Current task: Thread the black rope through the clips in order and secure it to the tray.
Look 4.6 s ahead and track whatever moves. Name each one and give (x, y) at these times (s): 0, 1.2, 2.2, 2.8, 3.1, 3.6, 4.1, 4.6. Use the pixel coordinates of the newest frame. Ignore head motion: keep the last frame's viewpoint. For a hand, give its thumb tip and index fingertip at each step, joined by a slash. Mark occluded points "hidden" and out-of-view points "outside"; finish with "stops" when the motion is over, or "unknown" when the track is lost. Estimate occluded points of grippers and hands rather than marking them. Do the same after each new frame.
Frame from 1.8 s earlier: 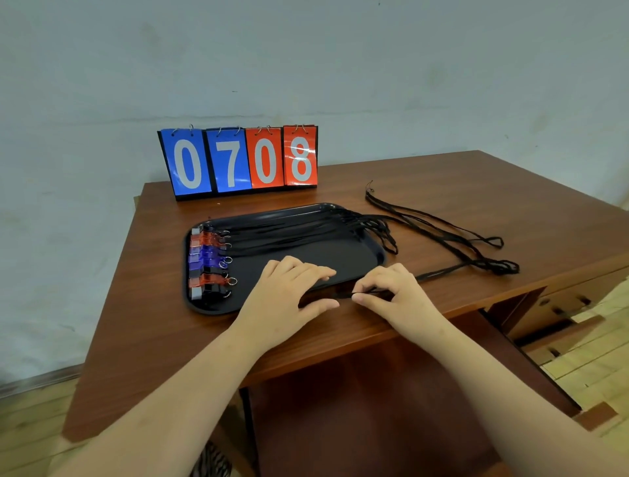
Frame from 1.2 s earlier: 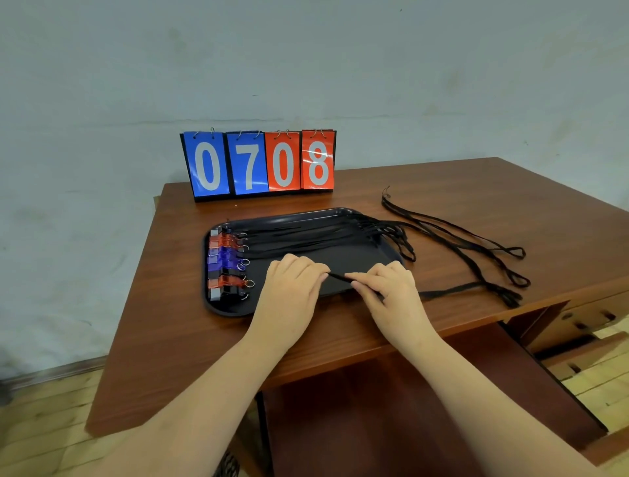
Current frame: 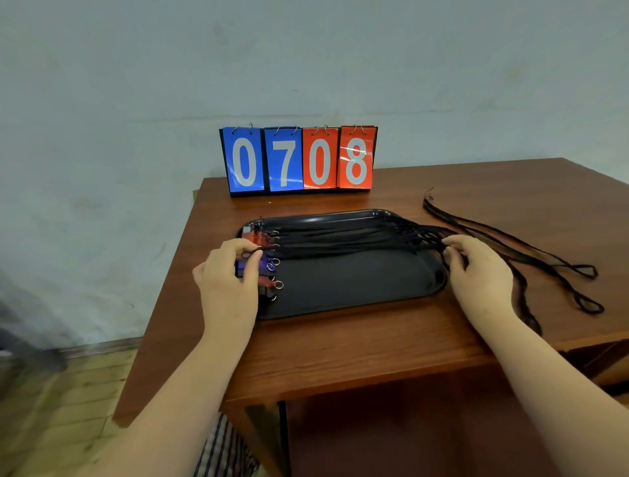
black lanyard rope: (364, 250) (361, 257) (351, 256) (353, 256) (356, 254) (358, 249) stops
black lanyard rope: (506, 262) (506, 262) (475, 241) (499, 264) (515, 259) (492, 211) (391, 184) (362, 258)
left hand: (258, 252)/(259, 245) (267, 256)/(270, 259) (264, 257)/(266, 259) (269, 260)/(273, 258) (280, 267)/(284, 261) (318, 258)/(319, 232) (345, 239)/(352, 229) (271, 256)/(279, 252)
right hand: (453, 248)/(445, 239) (450, 250)/(445, 241) (479, 244)/(473, 239) (516, 268)/(519, 275) (532, 262)/(529, 269) (490, 169)/(489, 182) (421, 170)/(423, 176) (423, 248)/(425, 252)

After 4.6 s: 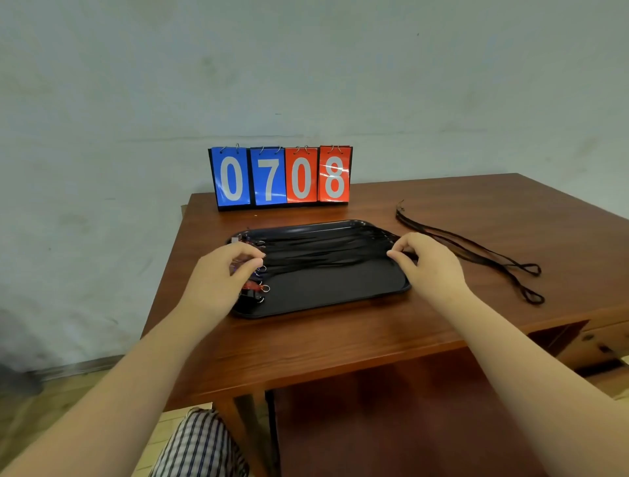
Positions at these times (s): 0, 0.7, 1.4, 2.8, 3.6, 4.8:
left hand: (259, 259)/(265, 256) (255, 264)/(256, 257) (257, 274)/(261, 268) (286, 265)/(277, 269) (265, 264)/(260, 266) (382, 298)/(381, 289)
right hand: (391, 251)/(393, 254) (414, 255)/(408, 251) (422, 263)/(410, 261) (420, 258)/(407, 251) (421, 257)/(406, 253) (432, 256)/(419, 251)

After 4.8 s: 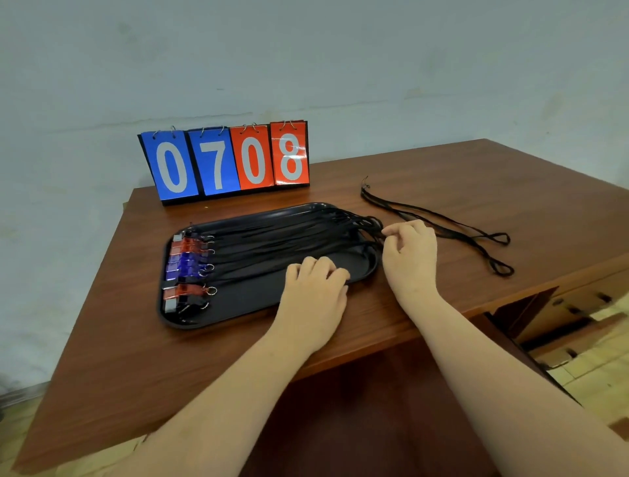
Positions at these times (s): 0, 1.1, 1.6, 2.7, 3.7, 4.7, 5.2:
black lanyard rope: (444, 233) (432, 236) (438, 243) (436, 248) (458, 198) (292, 258) (296, 260)
left hand: (345, 288)/(345, 278) (340, 288)/(344, 280) (340, 288)/(344, 280) (340, 288)/(344, 279) (347, 281)/(347, 269) (186, 268)/(197, 262) (190, 279)/(191, 274)
right hand: (397, 235)/(384, 231) (432, 233)/(436, 237) (442, 234)/(440, 232) (428, 233)/(435, 231) (468, 195)/(472, 193) (355, 252)/(348, 240) (376, 238)/(375, 232)

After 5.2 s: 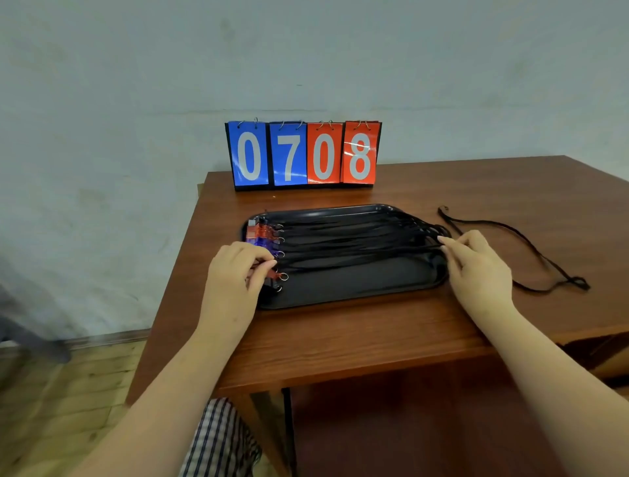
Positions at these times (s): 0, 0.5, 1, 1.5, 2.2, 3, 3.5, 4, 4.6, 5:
black lanyard rope: (364, 259) (365, 261) (364, 266) (364, 267) (370, 270) (362, 270) stops
black lanyard rope: (516, 238) (516, 238) (516, 238) (516, 238) (516, 238) (538, 282) (550, 220) (348, 225) (371, 280) (368, 330)
left hand: (269, 263)/(270, 259) (268, 269)/(277, 267) (283, 273)/(281, 277) (276, 272)/(276, 273) (276, 267)/(275, 266) (281, 273)/(281, 273) (283, 281)/(290, 278) (340, 283)/(325, 240) (285, 282)/(289, 273) (274, 296)/(278, 299)
right hand: (448, 248)/(445, 242) (451, 251)/(448, 245) (452, 255)/(443, 247) (451, 254)/(442, 249) (476, 258)/(535, 238) (533, 287)/(544, 293) (530, 200)/(534, 210) (336, 193)/(349, 191) (372, 224)/(375, 237) (383, 299)/(382, 306)

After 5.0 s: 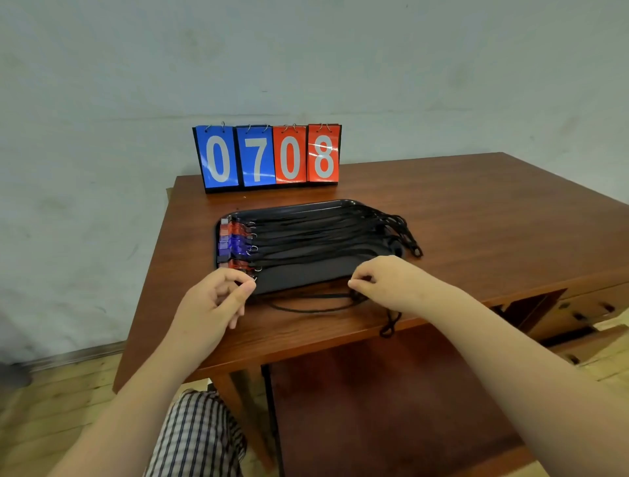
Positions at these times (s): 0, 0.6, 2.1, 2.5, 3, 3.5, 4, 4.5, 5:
black lanyard rope: (334, 300) (351, 297) (320, 300) (320, 301) (316, 288) (332, 258) (329, 256) (329, 260) (330, 261)
left hand: (251, 281)/(254, 283) (253, 289)/(259, 291) (262, 295)/(262, 294) (260, 293)/(260, 291) (229, 269)/(232, 274) (239, 278)/(241, 278) (248, 267)/(250, 261) (253, 272)/(259, 266) (254, 272)/(260, 269)
right hand: (348, 279)/(348, 286) (396, 261)/(410, 272) (258, 259)/(257, 257) (259, 255)/(257, 254) (248, 275)/(249, 285) (361, 250)/(351, 246) (398, 246)/(395, 243) (406, 244)/(398, 240) (407, 246)/(400, 243)

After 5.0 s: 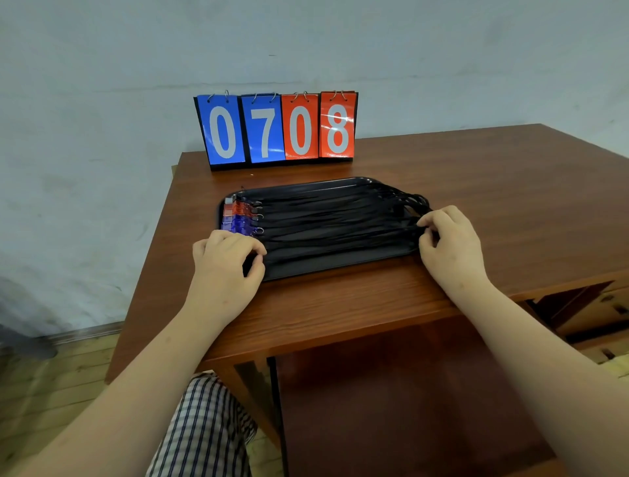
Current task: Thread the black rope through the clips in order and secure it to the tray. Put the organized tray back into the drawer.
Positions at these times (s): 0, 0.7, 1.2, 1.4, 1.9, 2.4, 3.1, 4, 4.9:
black plastic tray: (319, 228) (319, 228) (322, 230) (321, 230) (320, 231) (326, 233) (389, 181) (533, 287) (536, 417)
left hand: (258, 257)/(265, 254) (209, 242)/(203, 229) (209, 243)/(219, 238) (209, 241)/(221, 235) (217, 238)/(217, 231) (219, 239)/(220, 235) (245, 183)/(258, 187) (331, 257)/(365, 247) (363, 387)/(367, 321)
right hand: (429, 230)/(421, 226) (435, 231)/(427, 229) (434, 237)/(430, 236) (428, 233)/(429, 228) (424, 234)/(429, 225) (436, 241)/(439, 233) (584, 180)/(589, 168) outside outside

